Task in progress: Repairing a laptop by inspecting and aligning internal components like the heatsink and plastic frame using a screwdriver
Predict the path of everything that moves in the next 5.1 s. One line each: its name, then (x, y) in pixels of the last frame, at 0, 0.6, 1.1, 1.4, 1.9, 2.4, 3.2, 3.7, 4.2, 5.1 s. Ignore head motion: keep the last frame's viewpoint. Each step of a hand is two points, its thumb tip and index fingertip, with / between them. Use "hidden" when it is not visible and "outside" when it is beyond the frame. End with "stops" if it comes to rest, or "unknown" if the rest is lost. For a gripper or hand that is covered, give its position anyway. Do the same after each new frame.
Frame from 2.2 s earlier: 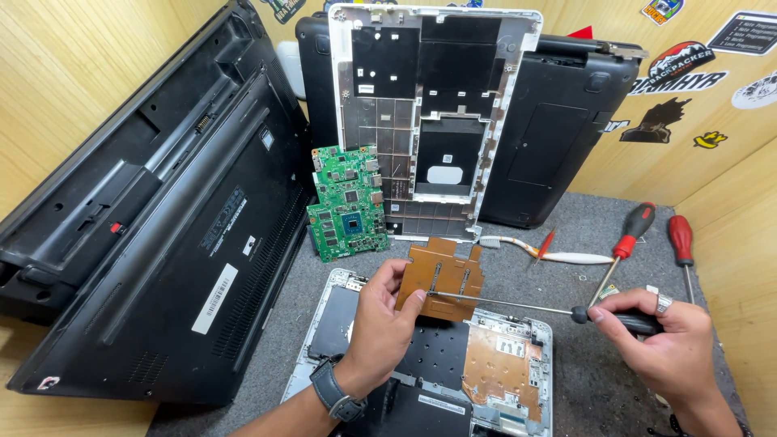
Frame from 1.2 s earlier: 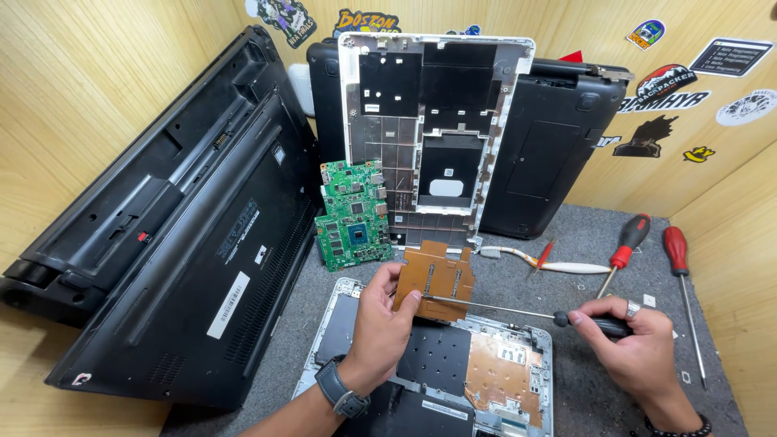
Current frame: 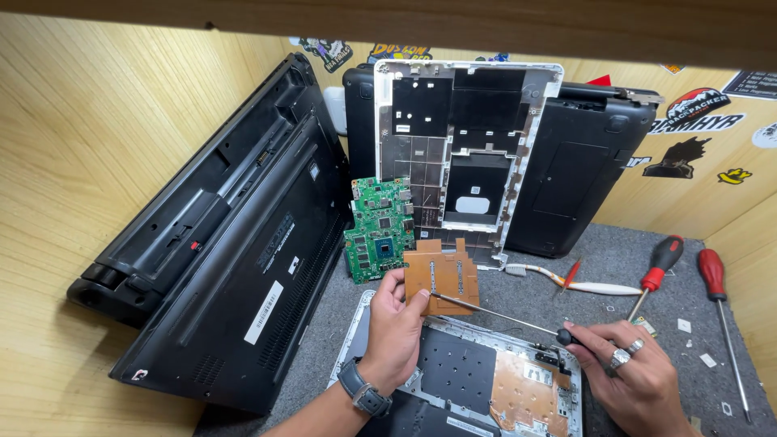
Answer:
copper heatsink plate: (442, 277) (442, 278) (439, 276) (429, 268) (433, 269) (433, 269) (432, 268) (431, 267) (415, 257) (417, 257)
long black-handled screwdriver: (532, 325) (531, 327) (529, 327) (536, 323) (534, 327) (533, 327) (530, 332) (517, 339) (528, 338) (521, 329)
left hand: (426, 290)/(420, 273) (426, 290)/(419, 273) (425, 288)/(417, 270) (414, 282)/(408, 267) (419, 288)/(410, 278) (419, 288)/(410, 281) (420, 289)/(416, 287) (417, 288)/(412, 286) (401, 277)/(391, 274) (395, 276)/(410, 269)
right hand: (571, 346)/(568, 328) (571, 347)/(567, 326) (567, 349)/(563, 327) (573, 345)/(573, 326) (572, 348)/(570, 330) (571, 349)/(570, 330) (565, 357)/(562, 337) (552, 371)/(555, 353) (556, 368)/(563, 349) (566, 357)/(563, 339)

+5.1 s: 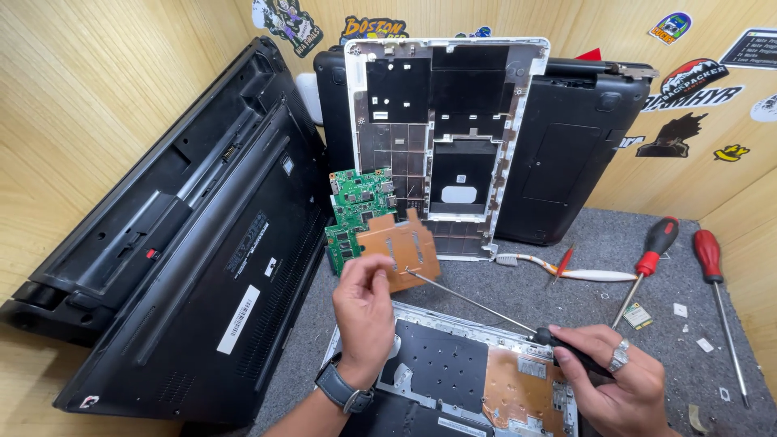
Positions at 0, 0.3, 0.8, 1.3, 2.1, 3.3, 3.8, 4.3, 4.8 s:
copper heatsink plate: (402, 251) (424, 265) (427, 267) (426, 266) (427, 268) (407, 259) (413, 262) (412, 261) (408, 257)
left hand: (380, 272)/(394, 264) (406, 274)/(414, 266) (405, 273)/(414, 272) (406, 275)/(414, 269) (406, 276)/(417, 273) (390, 274)/(371, 239) (397, 278)/(383, 252) stops
right hand: (560, 350)/(556, 331) (561, 348)/(560, 330) (563, 349)/(560, 333) (574, 349)/(569, 339) (571, 349)/(566, 339) (567, 349)/(564, 338) (565, 350)/(561, 339) (564, 351)/(558, 339) (551, 361)/(548, 338)

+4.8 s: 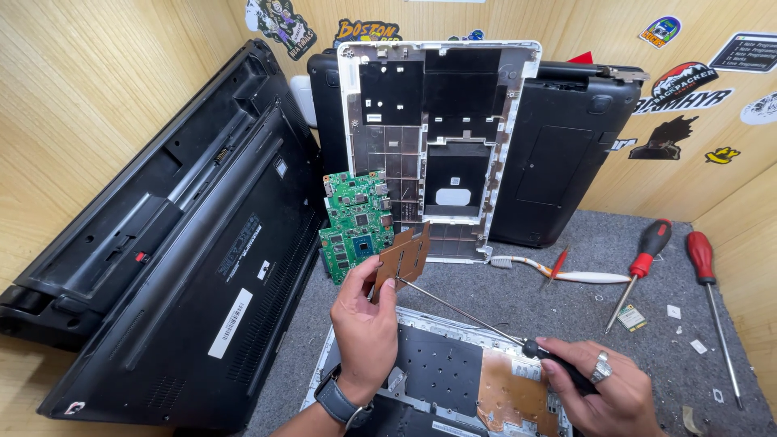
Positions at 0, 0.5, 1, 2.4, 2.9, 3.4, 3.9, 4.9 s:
copper heatsink plate: (403, 260) (403, 259) (405, 260) (410, 262) (411, 262) (413, 264) stops
long black-handled screwdriver: (499, 333) (493, 335) (493, 340) (496, 342) (497, 344) (498, 344) (487, 354) (493, 359)
left hand: (390, 282)/(382, 257) (389, 280)/(379, 256) (391, 282)/(383, 257) (396, 285)/(390, 260) (396, 287)/(391, 262) (397, 288)/(392, 262) (396, 287)/(400, 270) (408, 287)/(414, 268)
right hand: (546, 364)/(544, 341) (532, 369)/(533, 345) (531, 376)/(541, 364) (521, 377)/(538, 361) (508, 384)/(533, 362) (511, 383)/(535, 364) (518, 382)/(531, 409) (506, 403)/(521, 365)

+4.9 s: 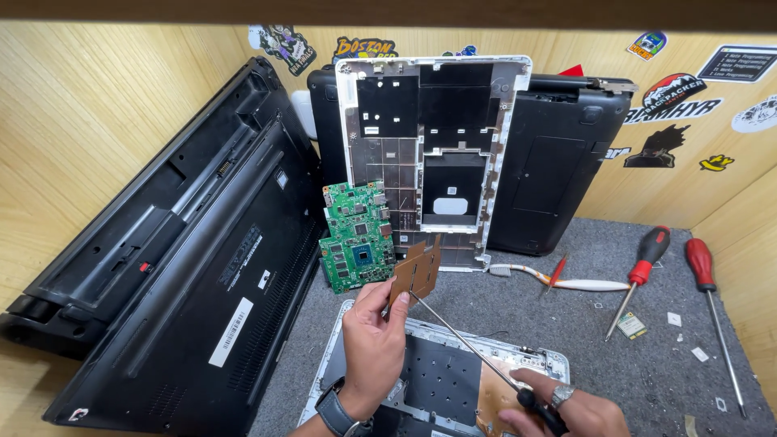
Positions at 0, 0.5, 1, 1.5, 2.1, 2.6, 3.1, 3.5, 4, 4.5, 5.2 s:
copper heatsink plate: (416, 272) (418, 276) (418, 276) (419, 280) (418, 281) (422, 284) (436, 320) (494, 388) (499, 383) (505, 376) (514, 384)
long black-handled screwdriver: (492, 367) (488, 366) (493, 365) (488, 376) (488, 378) (494, 373) (626, 342) (564, 333) (584, 343) (583, 353) (646, 383)
left hand: (406, 294)/(411, 275) (403, 294)/(412, 282) (403, 293)/(413, 278) (405, 295)/(413, 280) (404, 298)/(413, 284) (402, 298)/(411, 283) (423, 330)/(420, 327) (470, 383)/(482, 397) (484, 374)/(496, 352) (485, 375)/(496, 365) (483, 378)/(499, 384)
right hand: (505, 411)/(520, 372) (525, 398)/(505, 383) (525, 397)/(517, 375) (525, 408)/(499, 412) (510, 418)/(506, 395) (528, 411)/(513, 419) (635, 389)/(624, 395) (533, 383)/(525, 352) (533, 386)/(551, 387) (540, 386)/(539, 391) (544, 396)/(536, 394)

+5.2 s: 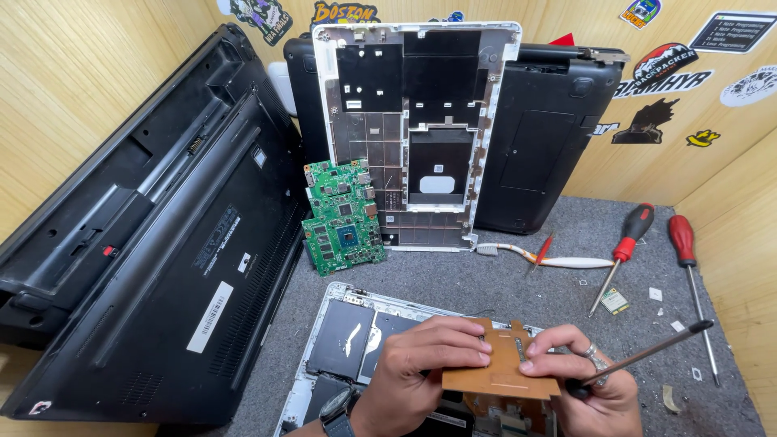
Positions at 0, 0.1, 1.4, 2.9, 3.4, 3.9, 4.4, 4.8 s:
copper heatsink plate: (501, 362) (503, 361) (501, 359) (384, 248) (384, 249) (381, 249) (391, 256) (397, 263)
long black-handled screwdriver: (631, 358) (634, 360) (676, 378) (469, 323) (471, 325) (470, 324) (479, 322) (491, 335)
left hand: (470, 358)/(487, 363) (464, 352)/(487, 363) (451, 366)/(480, 375) (380, 273)/(370, 251) (380, 274)/(370, 252) (378, 274)/(367, 252) (386, 278)/(383, 255) (391, 282)/(392, 264)
right hand: (531, 373)/(523, 372) (531, 378)/(527, 374) (544, 362)/(553, 391) (514, 369)/(497, 336) (515, 370)/(499, 335) (517, 370)/(501, 336) (528, 364)/(509, 339) (541, 361)/(515, 367)

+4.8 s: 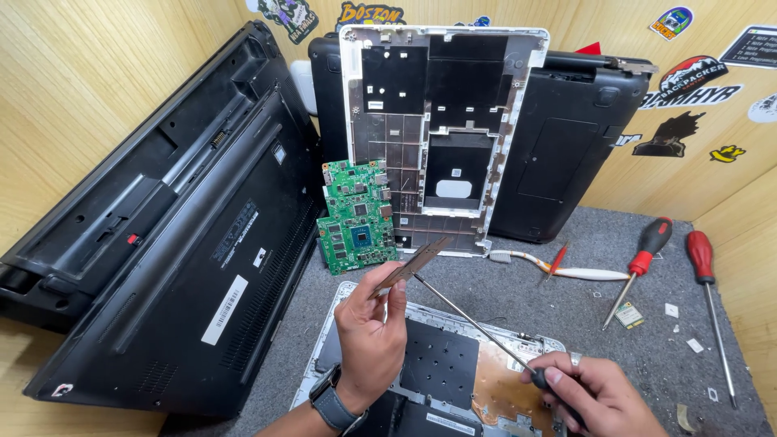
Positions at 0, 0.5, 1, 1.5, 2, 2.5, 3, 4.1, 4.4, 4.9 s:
copper heatsink plate: (409, 266) (409, 269) (405, 261) (424, 273) (411, 275) (403, 273) (405, 274) stops
long black-handled screwdriver: (499, 344) (507, 340) (508, 338) (482, 366) (524, 311) (503, 327) (503, 329) (508, 334) (514, 337) (515, 332)
left hand: (403, 285)/(404, 267) (405, 290)/(404, 268) (401, 284)/(391, 259) (418, 294)/(418, 273) (403, 275)/(395, 258) (399, 276)/(390, 270) (402, 278)/(393, 275) (403, 284)/(400, 279) stops
right hand: (550, 373)/(523, 377) (539, 368)/(555, 354) (543, 371)/(558, 365) (547, 380)/(552, 377) (551, 359)/(548, 329) (540, 371)/(533, 338) (539, 371)/(532, 340) (556, 365)/(556, 359) (565, 373)/(552, 351) (570, 359)/(555, 353)

